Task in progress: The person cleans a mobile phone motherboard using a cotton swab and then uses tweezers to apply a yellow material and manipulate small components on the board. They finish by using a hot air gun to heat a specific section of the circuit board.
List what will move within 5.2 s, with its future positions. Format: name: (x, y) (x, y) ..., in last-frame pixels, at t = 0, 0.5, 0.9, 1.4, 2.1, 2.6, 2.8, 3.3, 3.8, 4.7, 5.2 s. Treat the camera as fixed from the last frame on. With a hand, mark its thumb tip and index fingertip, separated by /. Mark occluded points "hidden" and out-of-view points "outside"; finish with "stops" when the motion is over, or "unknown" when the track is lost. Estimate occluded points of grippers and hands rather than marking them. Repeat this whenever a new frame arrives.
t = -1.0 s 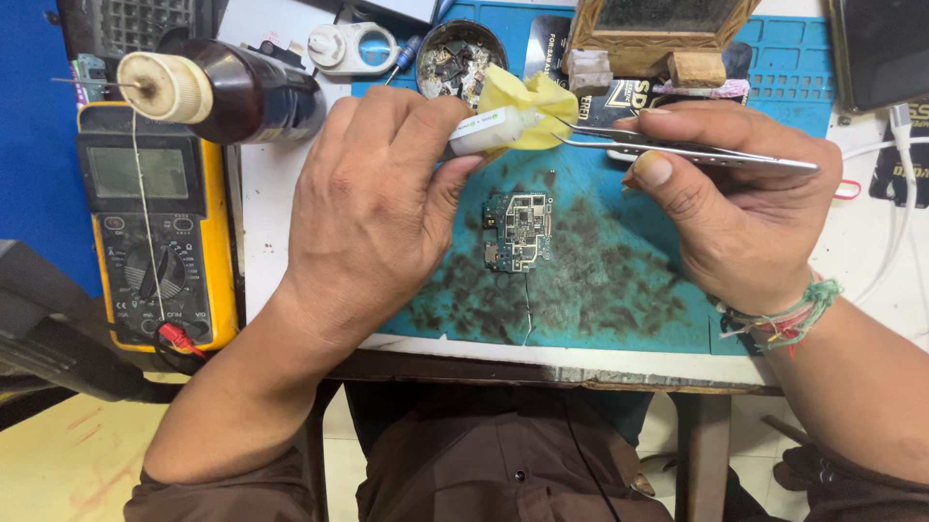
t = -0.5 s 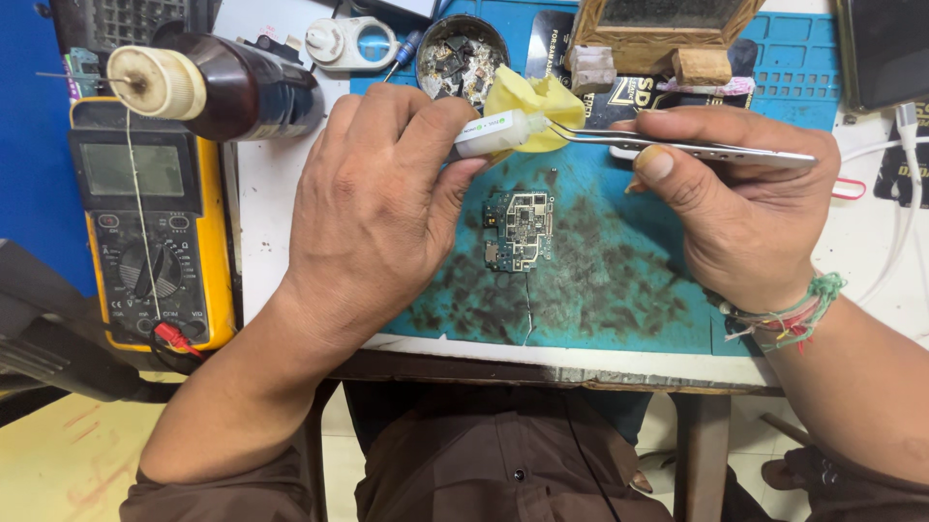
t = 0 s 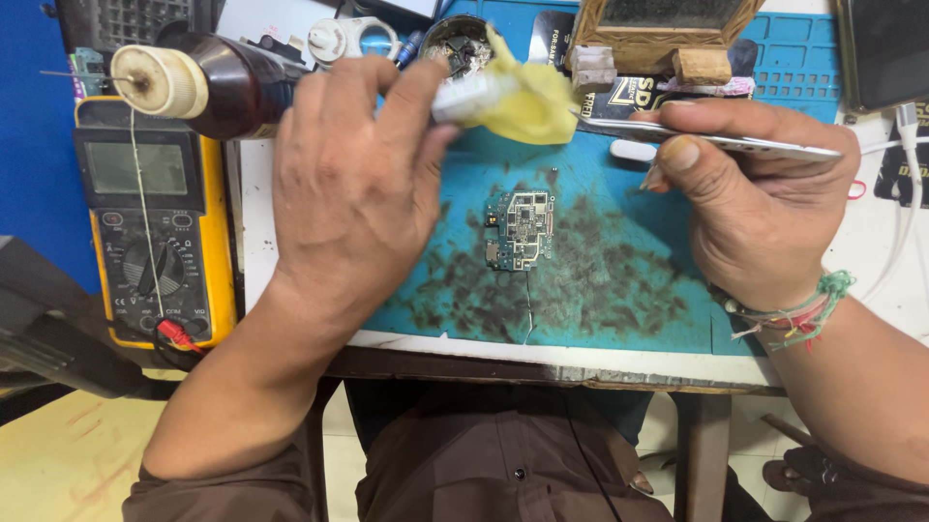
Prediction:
white plastic flux syringe: (456, 101) (406, 134) (431, 210) (431, 210) (431, 210) (431, 210) (431, 210) (431, 210) (431, 210) hidden hidden
curved metal tweezers: (704, 139) (693, 137) (657, 155) (685, 249) (609, 231) (882, 221) (728, 136) (658, 185) (573, 201) (655, 206) (645, 210)
black and yellow hot air gun: (51, 322) (51, 322) outside (93, 274) (568, 235) (310, 267) (280, 203) (323, 180) (421, 263) (376, 195) (372, 190)
left hand: (437, 140)/(426, 72) (454, 259)/(442, 207) (77, 333)/(82, 341) (185, 365)/(49, 357) (530, 359)/(515, 294) (87, 432)/(140, 315) outside/(173, 140) (367, 147)/(366, 143) (521, 101)/(495, 107) (453, 162)/(426, 171) (451, 160)/(425, 169)
right hand: (675, 149)/(674, 112) (658, 149)/(664, 109) (617, 171)/(622, 140) (638, 273)/(632, 283) (578, 272)/(581, 264) (815, 188)/(847, 114) (678, 140)/(676, 90) (622, 211)/(615, 202) (538, 244)/(535, 232) (614, 230)/(612, 218) (607, 231)/(604, 220)

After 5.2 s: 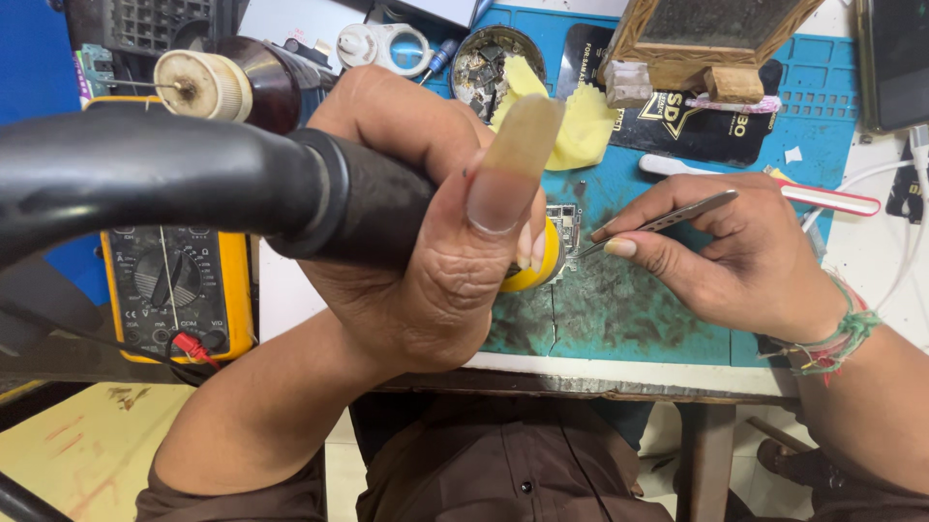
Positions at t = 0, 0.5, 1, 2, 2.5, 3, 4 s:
curved metal tweezers: (658, 223) (654, 228) (647, 238) (692, 210) (686, 217) (695, 247) (654, 271)
black and yellow hot air gun: (406, 210) (413, 214) (411, 213) (413, 216) (425, 225) (417, 220) (412, 220)
left hand: (501, 182)/(465, 189) (519, 179)/(479, 197) (511, 188)/(476, 201) (508, 200)/(471, 204) stops
right hand: (619, 245)/(615, 233) (616, 249)/(612, 235) (615, 258)/(613, 246) (638, 220)/(657, 218) (641, 224)/(641, 216) (646, 259)/(664, 238) (602, 291)/(614, 268)

